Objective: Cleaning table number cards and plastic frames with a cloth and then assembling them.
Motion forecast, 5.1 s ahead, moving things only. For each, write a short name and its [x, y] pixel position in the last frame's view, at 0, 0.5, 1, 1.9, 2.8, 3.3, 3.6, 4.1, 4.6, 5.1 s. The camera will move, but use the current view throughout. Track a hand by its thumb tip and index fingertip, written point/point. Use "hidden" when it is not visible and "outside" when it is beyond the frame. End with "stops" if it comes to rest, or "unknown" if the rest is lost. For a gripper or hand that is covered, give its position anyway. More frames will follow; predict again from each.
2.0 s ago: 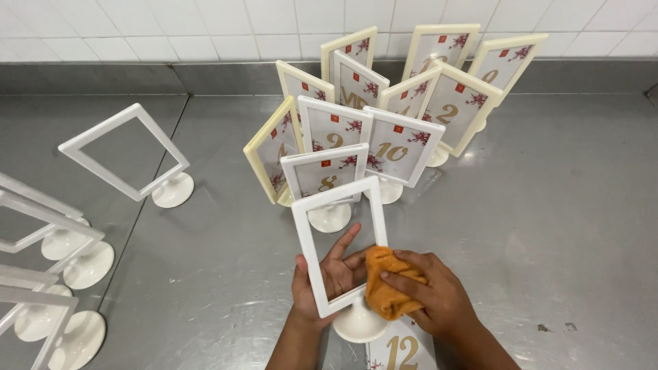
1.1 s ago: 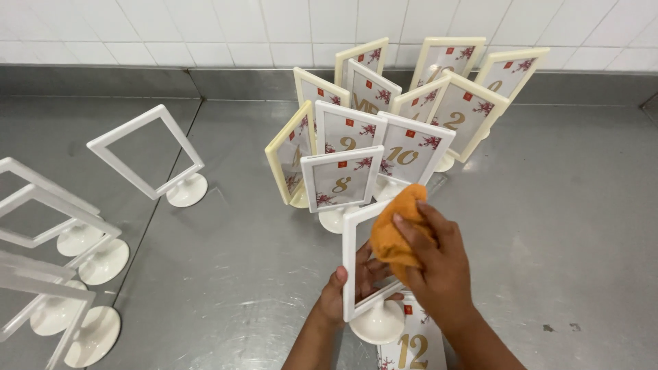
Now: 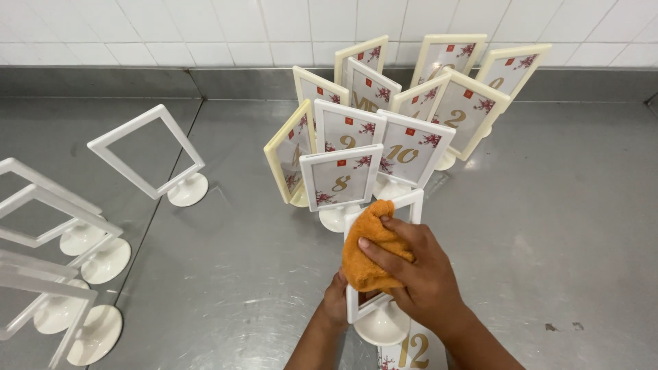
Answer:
empty white plastic frame stand: [382, 259] [383, 259] [376, 256] [358, 241] [349, 242] [351, 241] [356, 247] [410, 219] [397, 195] [368, 191]
orange cloth: [372, 249] [364, 251] [370, 257] [373, 312] [406, 273] [472, 257] [485, 252] stops
white frame with number 8 card: [340, 180] [340, 180] [340, 180] [340, 180] [340, 180] [340, 180] [340, 180] [340, 180] [340, 180] [310, 179]
cream frame with number 4 card: [291, 152] [291, 152] [291, 152] [291, 152] [291, 152] [291, 152] [291, 152] [291, 152] [291, 152] [280, 145]
left hand: [343, 271]/[388, 256] [344, 243]/[385, 235] [320, 256]/[374, 228] [316, 257]/[363, 220] [312, 253]/[359, 216] [331, 264]/[351, 214] [360, 281]/[342, 221] [377, 265]/[358, 216] [377, 257]/[358, 211] [357, 244]/[332, 206]
right hand: [382, 262]/[368, 240] [377, 266]/[356, 248] [380, 270]/[354, 253] [379, 324]/[353, 321] [415, 285]/[396, 273] [423, 265]/[426, 240] [373, 298]/[374, 275] [433, 242]/[434, 219] [411, 248]/[422, 212] [386, 260]/[394, 218]

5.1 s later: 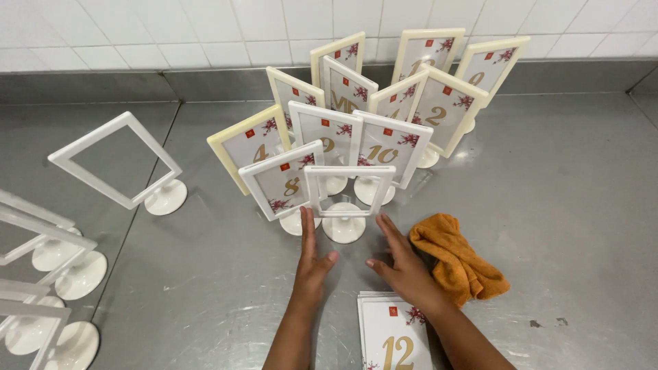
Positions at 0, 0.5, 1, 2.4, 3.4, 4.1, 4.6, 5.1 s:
orange cloth: [459, 258] [459, 258] [459, 258] [418, 245] [405, 244] [355, 286] [351, 289] [355, 279]
clear plastic sheet: hidden [391, 326] [391, 309] [364, 280] [381, 284] [362, 284] [354, 280] [347, 277]
number 12 card: [397, 351] [395, 345] [391, 321] [387, 328] stops
left hand: [336, 249]/[311, 209] [382, 318]/[380, 288] [376, 279]/[369, 280] [333, 256]/[370, 231] [343, 272]/[390, 248] [320, 254]/[371, 234] [316, 252]/[359, 228] [311, 249]/[350, 223]
right hand: [369, 262]/[376, 218] [394, 326]/[401, 294] [397, 280]/[401, 278] [426, 260]/[420, 226] [420, 271]/[407, 233] [374, 303]/[353, 285] [371, 309]/[352, 287] [382, 298]/[359, 280]

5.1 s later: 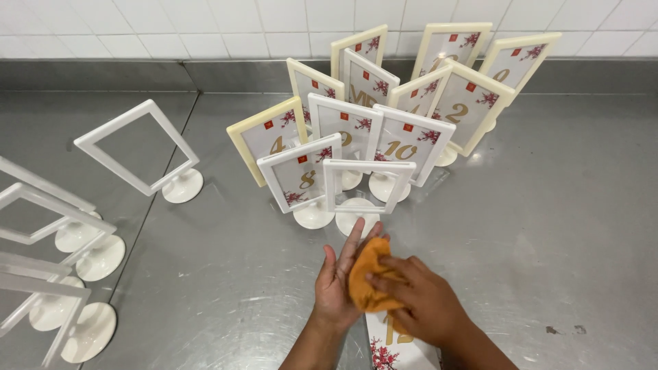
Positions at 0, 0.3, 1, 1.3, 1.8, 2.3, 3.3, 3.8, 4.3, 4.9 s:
orange cloth: [372, 275] [383, 270] [400, 257] [403, 256] [415, 248] [398, 256] [378, 267] [378, 274] [393, 256] [437, 229]
clear plastic sheet: [360, 273] [356, 272] [379, 274] [383, 274] [389, 277] [380, 275] [357, 271] [351, 270] [375, 272] [377, 272]
left hand: [325, 244]/[364, 220] [318, 245]/[356, 217] [347, 253]/[390, 234] [353, 256]/[398, 245] [360, 263]/[403, 243] [347, 255]/[394, 241] [321, 245]/[353, 217] [313, 244]/[346, 213] [343, 251]/[387, 234] [367, 257]/[382, 230]
right hand: [394, 296]/[371, 277] [399, 286]/[381, 273] [414, 278]/[398, 253] [418, 275]/[403, 250] [432, 268]/[417, 237] [417, 278]/[398, 250] [397, 291]/[375, 269] [398, 293]/[375, 277] [407, 275]/[389, 252] [449, 257]/[436, 221]

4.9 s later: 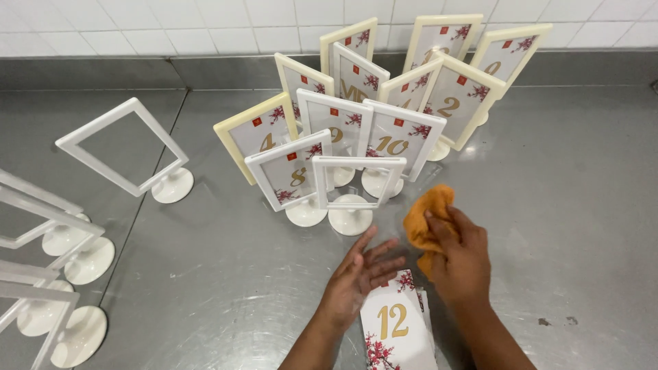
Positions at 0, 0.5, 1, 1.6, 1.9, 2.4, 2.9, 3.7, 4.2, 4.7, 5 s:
orange cloth: [429, 224] [450, 239] [450, 239] [429, 231] [385, 242] [404, 237] [405, 238] [361, 270] [352, 279] [351, 285] [372, 257]
clear plastic sheet: [370, 269] [376, 264] [367, 266] [348, 269] [365, 270] [376, 270] [380, 271] [360, 274] [355, 271] [350, 271] [348, 269]
left hand: [359, 255]/[374, 227] [358, 250]/[368, 227] [355, 271]/[361, 221] [303, 246]/[349, 216] [334, 249]/[370, 225] [340, 257]/[383, 234] [348, 262]/[388, 236] [319, 247]/[363, 222] [318, 242]/[350, 217] [310, 241]/[342, 213] [307, 242]/[343, 214]
right hand: [442, 252]/[428, 216] [394, 262]/[393, 235] [373, 294]/[367, 253] [438, 242]/[430, 218] [401, 272]/[389, 238] [417, 262]/[405, 234] [419, 260]/[406, 236] [380, 284]/[358, 270] [372, 293]/[349, 281] [370, 298]/[348, 291] [388, 278]/[369, 264]

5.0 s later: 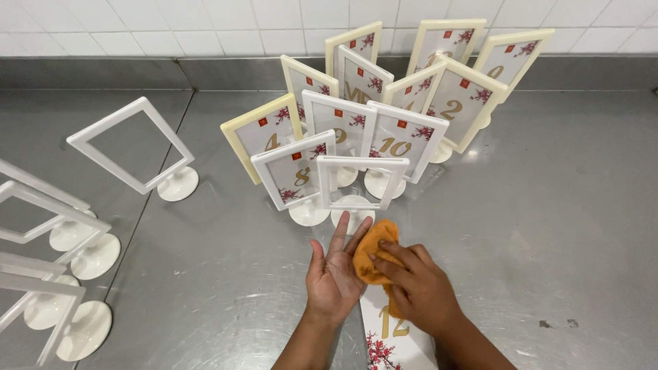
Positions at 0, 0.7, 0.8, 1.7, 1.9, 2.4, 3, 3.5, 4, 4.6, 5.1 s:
empty white plastic frame stand: [359, 185] [359, 185] [359, 185] [359, 185] [359, 185] [359, 185] [359, 185] [360, 189] [357, 193] [356, 207] [365, 219]
orange cloth: [376, 256] [354, 289] [358, 283] [433, 227] [428, 238] [431, 252] stops
clear plastic sheet: [352, 267] [350, 269] [353, 269] [369, 266] [368, 262] [394, 252] [442, 203] [450, 203] [447, 203] [453, 208] [485, 257]
left hand: [312, 240]/[348, 213] [310, 240]/[350, 214] [315, 241]/[356, 216] [359, 248]/[375, 224] [361, 249]/[369, 221] [367, 251]/[379, 234] [325, 221]/[309, 194] [333, 223]/[327, 208] [330, 223]/[330, 210] [315, 225]/[319, 214] [319, 236]/[326, 224]
right hand: [391, 277]/[372, 263] [371, 304]/[351, 297] [378, 297]/[358, 290] [435, 248]/[431, 222] [421, 245]/[426, 227] [420, 249]/[412, 236] [451, 232]/[448, 220] [448, 232]/[445, 223] [447, 233]/[445, 226] [449, 233]/[450, 229] [495, 250]/[498, 236]

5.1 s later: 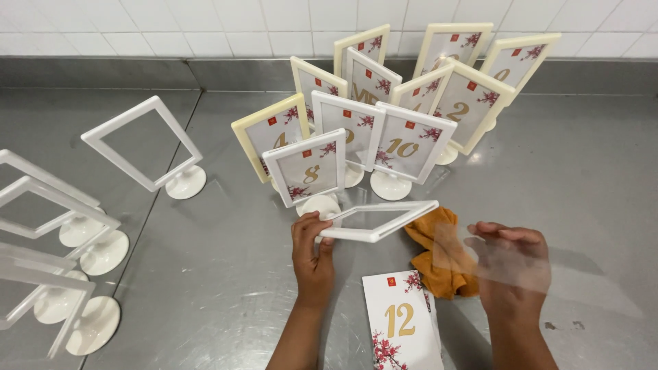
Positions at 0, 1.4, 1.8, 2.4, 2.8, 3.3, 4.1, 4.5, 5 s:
empty white plastic frame stand: [372, 220] [385, 232] [385, 236] [387, 238] [388, 241] [388, 245] [395, 243] [393, 237] [383, 231]
clear plastic sheet: [491, 259] [499, 255] [502, 254] [488, 243] [473, 238] [448, 244] [410, 243] [395, 237] [383, 231]
left hand: [326, 236]/[332, 225] [338, 243]/[344, 231] [341, 246]/[346, 233] [343, 242]/[345, 232] [345, 243]/[347, 233] [351, 245]/[349, 233] [352, 244]/[354, 235] [358, 238]/[356, 232] [353, 236]/[352, 230]
right hand: [502, 252]/[504, 238] [502, 245]/[505, 237] [485, 239]/[486, 236] [479, 249]/[471, 245] [483, 246]/[526, 221] [484, 246]/[494, 242] [470, 251]/[470, 245] [409, 253]/[406, 244] [396, 253]/[396, 245]

